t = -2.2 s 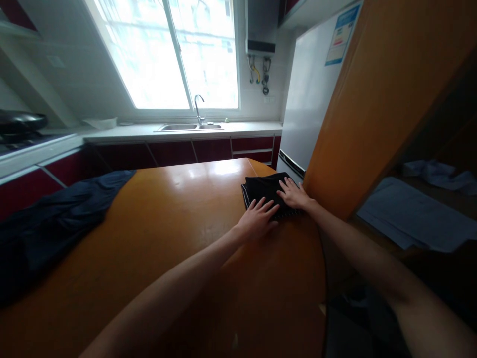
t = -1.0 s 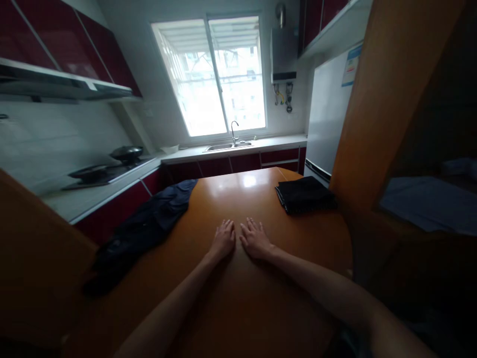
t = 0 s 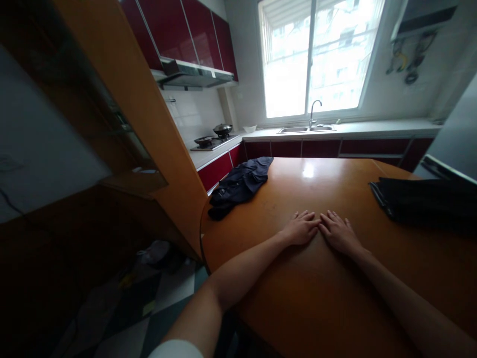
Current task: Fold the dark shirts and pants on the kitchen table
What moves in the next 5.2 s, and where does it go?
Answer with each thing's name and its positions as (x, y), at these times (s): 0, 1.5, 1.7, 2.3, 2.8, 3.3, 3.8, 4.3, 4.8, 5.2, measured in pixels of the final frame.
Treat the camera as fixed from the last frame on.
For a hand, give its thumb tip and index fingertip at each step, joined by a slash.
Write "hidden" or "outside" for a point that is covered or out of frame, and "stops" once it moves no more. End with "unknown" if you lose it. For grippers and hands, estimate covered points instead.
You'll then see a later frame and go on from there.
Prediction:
navy button-up shirt: (244, 180) (263, 190) (265, 191) (268, 191) (313, 206) (326, 219) (320, 219) (319, 216) (310, 216) (313, 218)
left hand: (319, 230)/(323, 220) (304, 217)/(305, 207) (303, 215)/(306, 211) (260, 199)/(261, 197) (299, 212)/(301, 211) (284, 198)/(280, 191) (289, 194)/(286, 190) (265, 186)/(264, 182) (237, 207)/(241, 199) (247, 239)/(252, 227)
right hand: (320, 224)/(320, 216) (322, 224)/(322, 216) (321, 223)/(320, 214) (301, 208)/(303, 205) (371, 235)/(372, 232) (398, 237)/(392, 235) (347, 220)/(360, 221) (379, 222)/(377, 220) (400, 229)/(395, 222) (371, 254)/(364, 243)

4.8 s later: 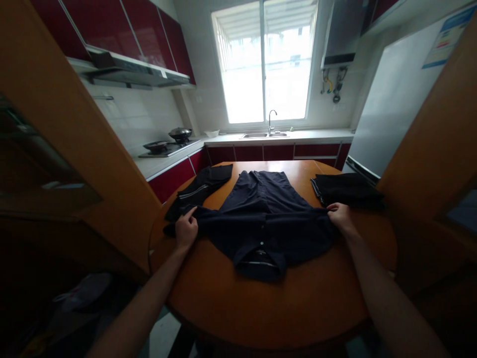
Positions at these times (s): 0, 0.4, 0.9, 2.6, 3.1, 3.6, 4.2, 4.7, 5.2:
navy button-up shirt: (264, 215) (264, 216) (264, 225) (269, 223) (271, 219) (271, 222) (270, 218) (269, 220) (270, 213)
left hand: (193, 216)/(198, 207) (204, 247)/(209, 234) (236, 285)/(240, 286) (238, 174)/(237, 170) (258, 172)/(258, 170) (263, 173)/(261, 172) (262, 172)/(262, 169) (240, 176)/(236, 174) (239, 169)/(236, 169)
right hand: (329, 214)/(326, 209) (306, 237)/(302, 229) (296, 282)/(294, 287) unknown

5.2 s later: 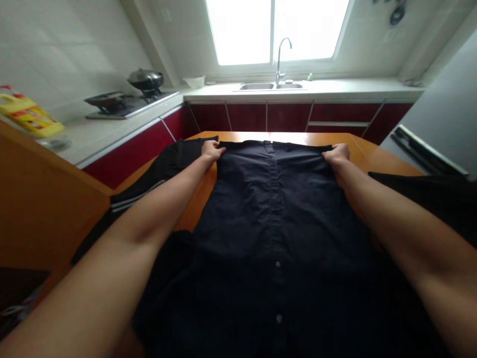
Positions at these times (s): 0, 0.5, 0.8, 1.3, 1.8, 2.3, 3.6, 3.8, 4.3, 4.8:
navy button-up shirt: (277, 247) (278, 250) (278, 250) (278, 250) (278, 250) (278, 250) (278, 250) (278, 250) (272, 272) (269, 254)
left hand: (227, 149)/(223, 149) (271, 176)/(269, 164) (255, 164)/(253, 156) (254, 154)/(251, 148) (252, 155)/(247, 148) (253, 192)/(252, 178) outside outside outside (362, 292)/(350, 251)
right hand: (322, 154)/(326, 152) (273, 171)/(274, 162) (281, 169)/(284, 160) (300, 156)/(305, 149) (298, 158)/(301, 151) (282, 189)/(282, 177) outside outside outside/(436, 339) outside/(465, 330)

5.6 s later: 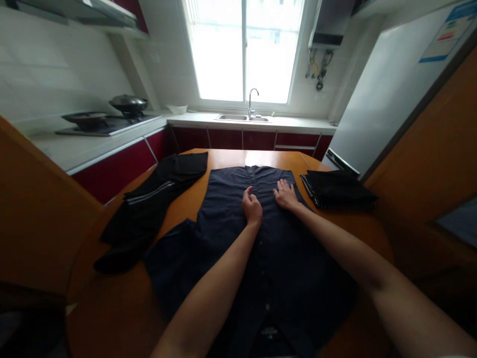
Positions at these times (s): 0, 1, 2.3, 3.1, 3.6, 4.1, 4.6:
left hand: (251, 195)/(251, 185) (245, 196)/(247, 189) (242, 196)/(248, 194) (240, 195)/(246, 199) (241, 194)/(247, 197) (243, 195)/(248, 197) (248, 192)/(254, 193)
right hand: (273, 190)/(277, 182) (254, 172)/(253, 167) (235, 174)/(230, 168) (235, 185)/(227, 177) (262, 181)/(257, 171) (273, 170)/(277, 166) (269, 197)/(268, 187)

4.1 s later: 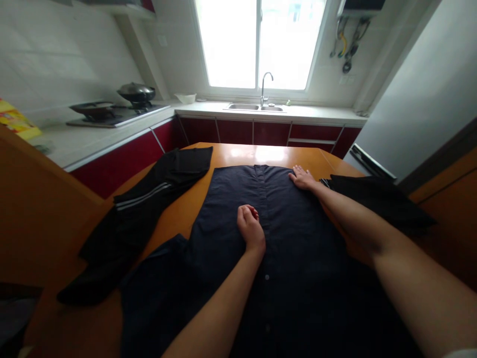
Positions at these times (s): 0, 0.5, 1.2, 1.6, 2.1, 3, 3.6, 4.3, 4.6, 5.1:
navy button-up shirt: (265, 261) (265, 261) (265, 261) (265, 261) (264, 261) (270, 288) (271, 280) (275, 306) stops
left hand: (248, 207)/(254, 211) (255, 204)/(262, 205) (260, 275)/(257, 247) (233, 272)/(234, 246) (154, 296)/(146, 284) (203, 266)/(214, 260) (191, 242)/(194, 238) (213, 254)/(211, 231) (220, 257)/(217, 234) (171, 246)/(178, 226)
right hand: (287, 172)/(291, 166) (281, 209)/(281, 196) (260, 277)/(258, 249) (261, 278)/(259, 250) (262, 276)/(259, 251) (262, 278)/(260, 253) (247, 302)/(233, 292) (245, 313)/(232, 287) (241, 318)/(232, 284) (256, 279)/(251, 259)

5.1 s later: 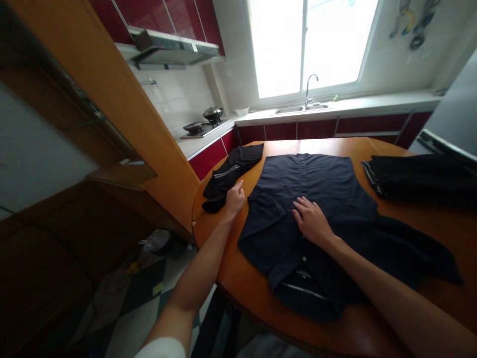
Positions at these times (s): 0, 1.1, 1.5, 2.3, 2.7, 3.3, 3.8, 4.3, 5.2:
left hand: (244, 189)/(247, 181) (270, 211)/(276, 196) (279, 199)/(273, 189) (286, 208)/(282, 195) (287, 209)/(283, 196) (284, 205)/(281, 193) (284, 208)/(281, 195) (285, 209)/(282, 196) (282, 205)/(269, 192)

